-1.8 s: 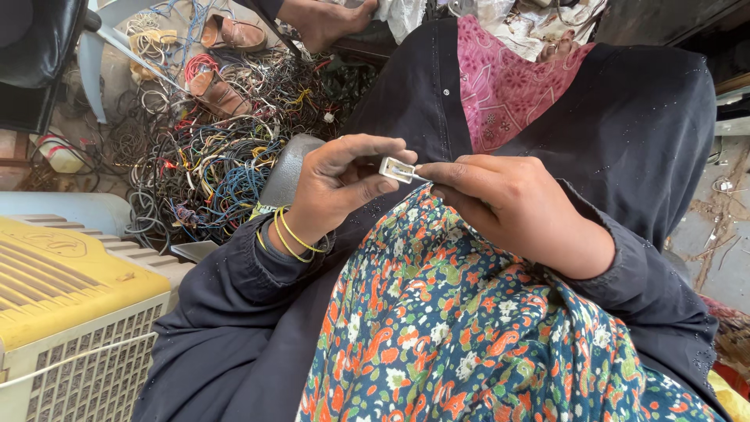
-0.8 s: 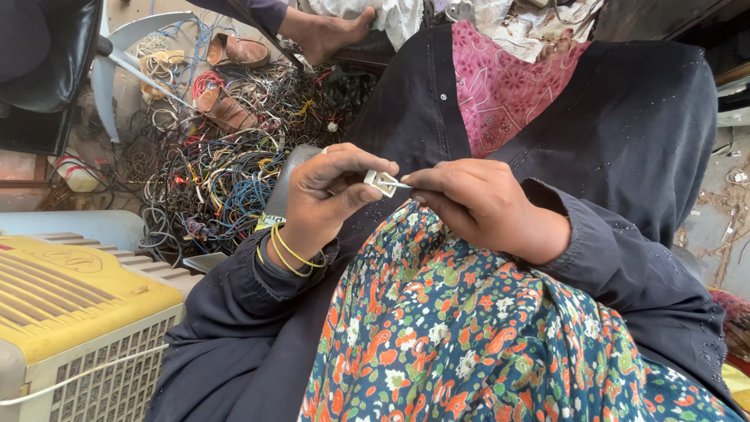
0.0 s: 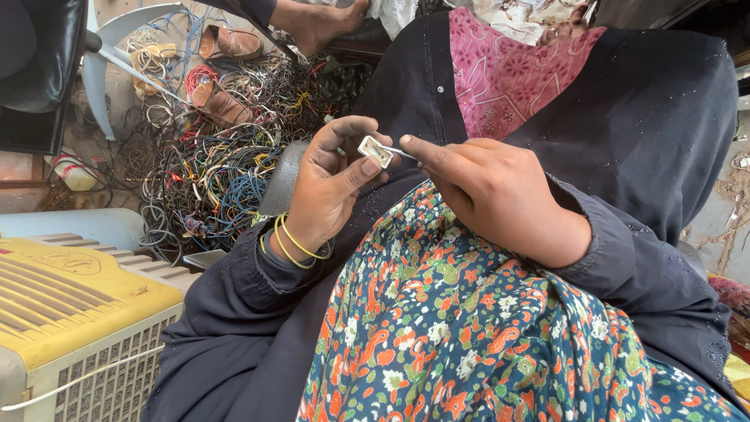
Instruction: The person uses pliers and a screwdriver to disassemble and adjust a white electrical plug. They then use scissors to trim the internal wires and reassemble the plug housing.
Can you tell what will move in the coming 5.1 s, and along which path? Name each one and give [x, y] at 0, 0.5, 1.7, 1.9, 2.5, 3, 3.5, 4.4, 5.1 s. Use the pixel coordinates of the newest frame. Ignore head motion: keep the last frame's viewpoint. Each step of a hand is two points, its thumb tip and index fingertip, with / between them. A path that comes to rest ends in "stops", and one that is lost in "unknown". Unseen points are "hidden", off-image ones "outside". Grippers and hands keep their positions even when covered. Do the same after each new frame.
small white plastic plug housing: [375, 151] [380, 159] [341, 147] [343, 139] [343, 142] [350, 144] [349, 158] [343, 147] [343, 143]
green-handled screwdriver: [408, 155] [400, 157] [390, 150] [397, 147] [387, 158] [390, 157] [399, 173] [402, 160] [405, 169]
left hand: [370, 161]/[369, 130] [384, 173]/[373, 146] [345, 150]/[345, 130] [345, 139]/[350, 120] [345, 142]/[348, 125] [350, 147]/[353, 123] [347, 150]/[355, 138] [346, 149]/[348, 131] [345, 146]/[347, 127]
right hand: [429, 172]/[406, 138] [435, 183]/[404, 150] [427, 181]/[406, 145] [432, 179]/[410, 145] [419, 189]/[398, 155] [416, 185]/[396, 151] [411, 196]/[400, 175] [410, 183]/[400, 156] [407, 193]/[393, 150]

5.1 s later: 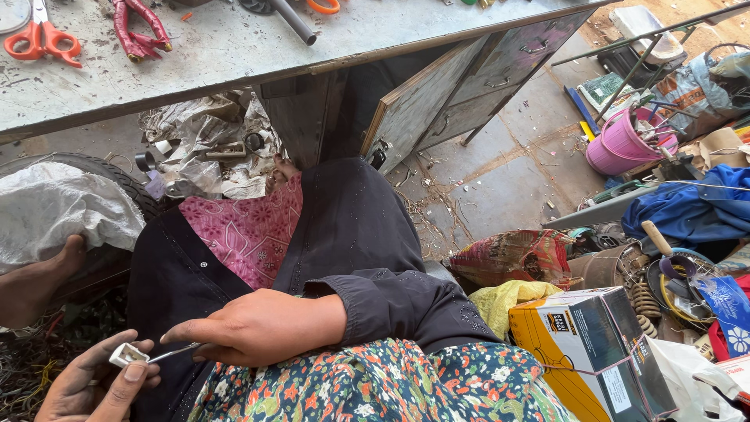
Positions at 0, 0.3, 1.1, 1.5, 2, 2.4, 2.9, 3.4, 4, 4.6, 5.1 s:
small white plastic plug housing: [129, 356] [135, 353] [144, 360] [147, 354] [143, 353] [139, 358] hidden hidden hidden [171, 330] [159, 320]
green-handled screwdriver: [191, 347] [183, 352] [185, 348] [182, 344] [182, 346] [190, 335] [189, 346] [203, 324] [212, 320] [213, 303] [213, 296]
left hand: [131, 359]/[127, 338] [139, 358]/[136, 336] [156, 368]/[147, 345] [148, 361]/[152, 338] [140, 350]/[166, 344] [142, 350]/[158, 353] [138, 361]/[155, 390] [172, 346]/[180, 342] [170, 329]/[185, 375] [147, 331]/[193, 325] [132, 326]/[171, 291]
right hand: [206, 365]/[169, 340] [207, 365]/[175, 351] [204, 359]/[178, 349] [203, 354]/[180, 343] [215, 357]/[188, 344] [196, 350]/[209, 327] [199, 357]/[214, 333] [226, 327]/[218, 319] [208, 332]/[233, 308] [211, 314]/[231, 300] [213, 305]/[228, 294]

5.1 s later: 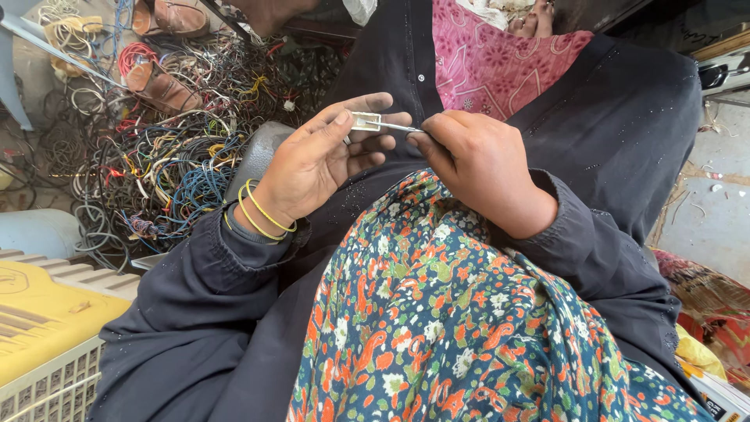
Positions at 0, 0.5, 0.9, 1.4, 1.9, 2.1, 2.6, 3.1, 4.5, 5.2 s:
small white plastic plug housing: [364, 122] [361, 117] [354, 111] [345, 102] [363, 123] [370, 128] [388, 148] [380, 141] [365, 140] [366, 132]
green-handled screwdriver: [417, 131] [414, 129] [406, 138] [412, 128] [416, 122] [416, 126] [428, 156] [426, 145] [418, 144] [412, 143]
left hand: [345, 112]/[386, 99] [339, 106]/[378, 93] [360, 129]/[372, 125] [332, 103]/[351, 83] [360, 137]/[374, 95] [366, 144]/[381, 98] [380, 162]/[387, 131] [369, 148]/[387, 118] [346, 127]/[371, 122] [345, 126]/[369, 104]
right hand: [413, 141]/[431, 138] [414, 142]/[420, 125] [409, 152]/[415, 141] [414, 141]/[421, 131] [417, 135]/[422, 123] [416, 138]/[414, 118] [401, 165]/[404, 133] [407, 156]/[410, 132] [404, 156]/[406, 140] [408, 156]/[411, 140]

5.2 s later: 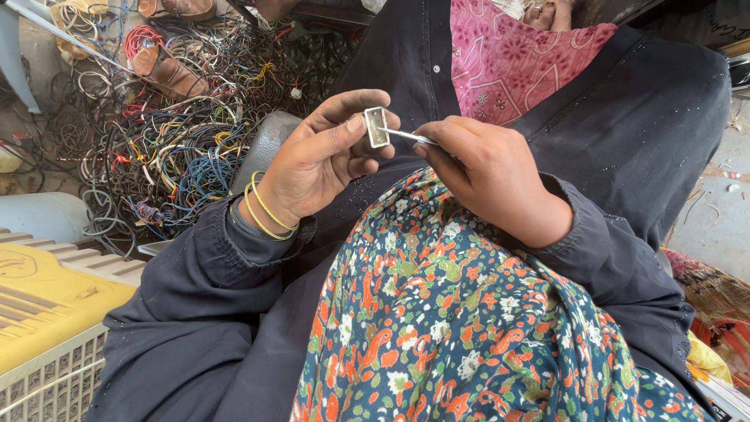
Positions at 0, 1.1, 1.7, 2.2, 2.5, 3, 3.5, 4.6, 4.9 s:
small white plastic plug housing: [376, 127] [365, 122] [365, 129] [374, 139] [373, 133] [374, 122] [366, 116] [342, 154] [325, 165]
green-handled screwdriver: [423, 140] [419, 136] [416, 133] [414, 144] [415, 145] [414, 138] [404, 144] [387, 172] [381, 175]
left hand: [355, 120]/[380, 98] [368, 139]/[363, 107] [373, 145]/[364, 115] [378, 154]/[378, 123] [378, 153]/[379, 117] [383, 133]/[382, 111] [383, 115]/[369, 141] [373, 176]/[355, 108] [350, 173]/[351, 135]
right hand: [418, 153]/[422, 136] [435, 152]/[416, 122] [446, 150]/[418, 116] [433, 162]/[414, 134] [426, 160]/[414, 135] [437, 157]/[417, 126] [440, 178]/[411, 134] [396, 190]/[377, 168] [394, 188]/[369, 182]

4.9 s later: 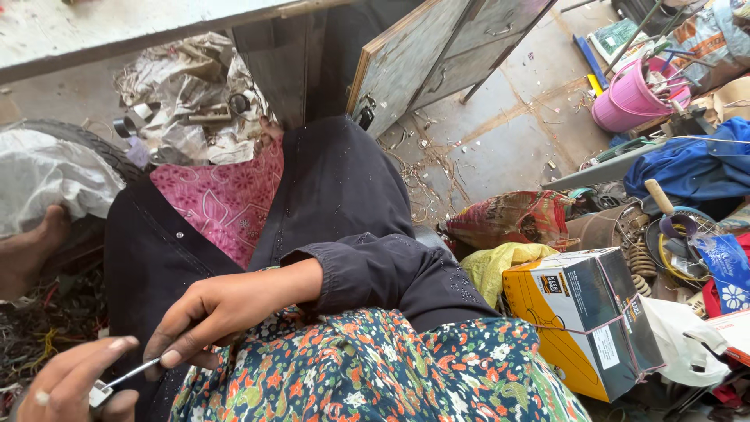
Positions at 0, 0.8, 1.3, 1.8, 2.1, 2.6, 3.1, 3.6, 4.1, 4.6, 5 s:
small white plastic plug housing: [100, 393] [99, 334] [111, 292] [105, 282] [107, 290] [104, 295] [107, 270] [118, 273] [135, 268] [151, 269] [129, 268]
green-handled screwdriver: [157, 360] [128, 316] [135, 281] [155, 268] [171, 271] [168, 274] [151, 261] [153, 267] [175, 254] [190, 252] [179, 254]
left hand: [135, 377]/[114, 346] [77, 318]/[115, 328] [88, 269]/[113, 324] [113, 278]/[122, 270] [164, 288]/[101, 255] [130, 282]/[115, 270] [69, 249]/[129, 278] [99, 246]/[139, 279] [118, 256]/[149, 257] [137, 257]/[158, 256] [154, 274]/[141, 247]
right hand: [174, 361]/[153, 373] [177, 314]/[132, 307] [180, 276]/[123, 274] [176, 269]/[148, 265] [176, 277]/[160, 274] [176, 279]/[168, 279] [192, 262]/[148, 250] [194, 264]/[148, 254] [188, 260]/[177, 249] [197, 258]/[188, 250] [189, 261]/[182, 252]

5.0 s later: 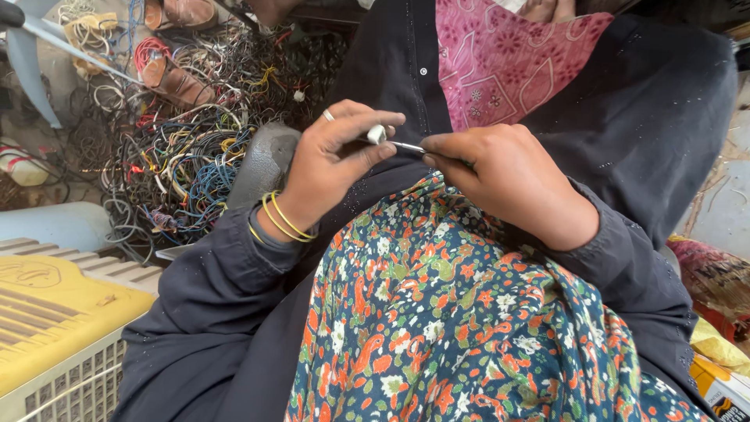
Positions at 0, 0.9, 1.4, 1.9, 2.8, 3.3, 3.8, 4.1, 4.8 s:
small white plastic plug housing: [376, 135] hidden hidden [342, 161] [340, 125] [365, 112] [361, 113] [369, 100] [383, 76]
green-handled screwdriver: [422, 150] [425, 196] [425, 209] [412, 183] [412, 145] [415, 135] [441, 137] [418, 132] outside
left hand: [391, 154]/[398, 121] [383, 210]/[411, 179] [384, 226]/[412, 200] [349, 172]/[362, 144] [356, 148]/[371, 59] [331, 66]/[378, 119] [326, 86]/[375, 89] [349, 98]/[366, 99] [381, 84]/[395, 31]
right hand: [428, 165]/[424, 149] [438, 206]/[430, 197] [436, 219]/[425, 211] [418, 205]/[396, 177] [435, 170]/[418, 134] [435, 161]/[421, 121] [435, 146]/[433, 119] [413, 144]/[411, 116] outside

